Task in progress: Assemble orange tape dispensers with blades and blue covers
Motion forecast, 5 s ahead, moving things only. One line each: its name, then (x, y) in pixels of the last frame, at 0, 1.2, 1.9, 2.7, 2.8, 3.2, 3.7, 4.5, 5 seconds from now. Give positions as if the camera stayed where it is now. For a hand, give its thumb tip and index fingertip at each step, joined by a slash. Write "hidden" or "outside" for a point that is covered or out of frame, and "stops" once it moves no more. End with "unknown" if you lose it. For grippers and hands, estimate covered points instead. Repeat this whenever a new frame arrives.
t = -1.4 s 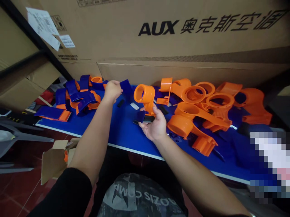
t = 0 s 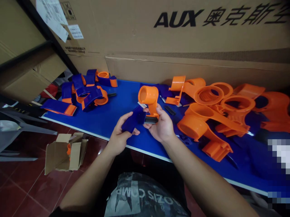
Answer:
orange tape dispenser body: (150, 101) (149, 103) (145, 105) (157, 101) (156, 101) (141, 100) (154, 130) (144, 131) (144, 133)
blue plastic cover: (134, 121) (130, 124) (116, 119) (127, 106) (127, 106) (122, 104) (153, 117) (123, 121) (125, 120)
left hand: (132, 131)/(131, 113) (124, 127)/(123, 111) (116, 119)/(114, 111) (132, 107)/(122, 99) (134, 109)/(121, 99) (134, 105)/(116, 91) (151, 128)/(153, 96) (128, 117)/(116, 108) (132, 124)/(132, 111)
right hand: (156, 106)/(151, 103) (156, 104)/(145, 106) (150, 106)/(147, 103) (156, 103)/(155, 101) (155, 103)/(154, 101) (150, 109)/(155, 97) (138, 148)/(136, 114) (137, 132)/(135, 115) (141, 130)/(138, 122)

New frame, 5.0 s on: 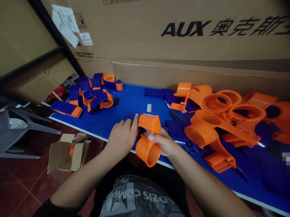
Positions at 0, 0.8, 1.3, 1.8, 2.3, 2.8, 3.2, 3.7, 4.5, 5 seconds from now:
orange tape dispenser body: (149, 139) (149, 135) (151, 135) (151, 134) (152, 133) (152, 133) (153, 133) (152, 133) (154, 131) (155, 135)
blue plastic cover: (130, 125) (135, 125) (141, 131) (142, 132) (143, 133) (144, 131) (145, 132) (145, 132) (145, 132) (159, 135)
left hand: (137, 129)/(137, 116) (137, 133)/(134, 113) (143, 139)/(144, 117) (143, 140)/(145, 119) (144, 142)/(146, 123) (145, 140)/(146, 120) (146, 144)/(147, 123) (146, 146)/(148, 126) (149, 144)/(150, 126) (147, 147)/(157, 149)
right hand: (146, 136)/(143, 127) (155, 123)/(141, 121) (155, 127)/(145, 128) (151, 126)/(144, 122) (150, 126)/(145, 122) (152, 125)/(146, 122) (154, 125)/(144, 124) (152, 128)/(144, 125) (167, 124)/(145, 117) (176, 145)/(159, 124)

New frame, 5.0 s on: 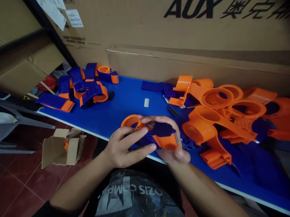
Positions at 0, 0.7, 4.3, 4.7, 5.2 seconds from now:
orange tape dispenser body: (152, 133) (146, 129) (82, 68) stops
blue plastic cover: (156, 132) (155, 128) (93, 68) stops
left hand: (143, 145)/(154, 147) (144, 144)/(149, 135) (185, 107)/(184, 107) (169, 94)/(173, 92) (173, 95)/(172, 93)
right hand: (177, 145)/(158, 121) (151, 137)/(152, 118) (146, 125)/(143, 118) (146, 125)/(144, 116) (147, 125)/(145, 117)

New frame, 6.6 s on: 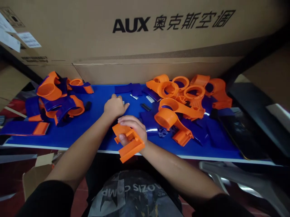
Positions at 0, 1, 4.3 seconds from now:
orange tape dispenser body: (128, 142) (114, 126) (109, 122)
left hand: (128, 103)/(121, 100) (128, 135)/(118, 113) (124, 129)/(113, 111)
right hand: (118, 134)/(119, 124) (120, 120)/(120, 117) (230, 130)/(264, 117)

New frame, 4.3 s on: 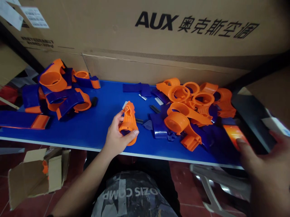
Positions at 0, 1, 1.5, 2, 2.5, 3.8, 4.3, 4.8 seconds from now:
orange tape dispenser body: (129, 123) (129, 123) (128, 123) (129, 123) (129, 123) (147, 111) (143, 115) (143, 116)
right hand: (241, 140)/(271, 130) (235, 159)/(246, 157) (233, 158)/(244, 154) unknown

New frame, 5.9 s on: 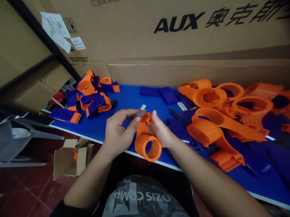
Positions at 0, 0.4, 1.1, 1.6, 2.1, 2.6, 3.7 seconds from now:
small metal blade: (140, 114) (137, 114) (135, 112) (145, 112) (133, 101) (146, 112) (147, 112)
left hand: (138, 118)/(140, 111) (137, 118)/(138, 106) (139, 114)/(135, 104) (145, 114)/(143, 110) (140, 105)/(137, 97) (144, 112)/(139, 113) (120, 98)/(121, 99)

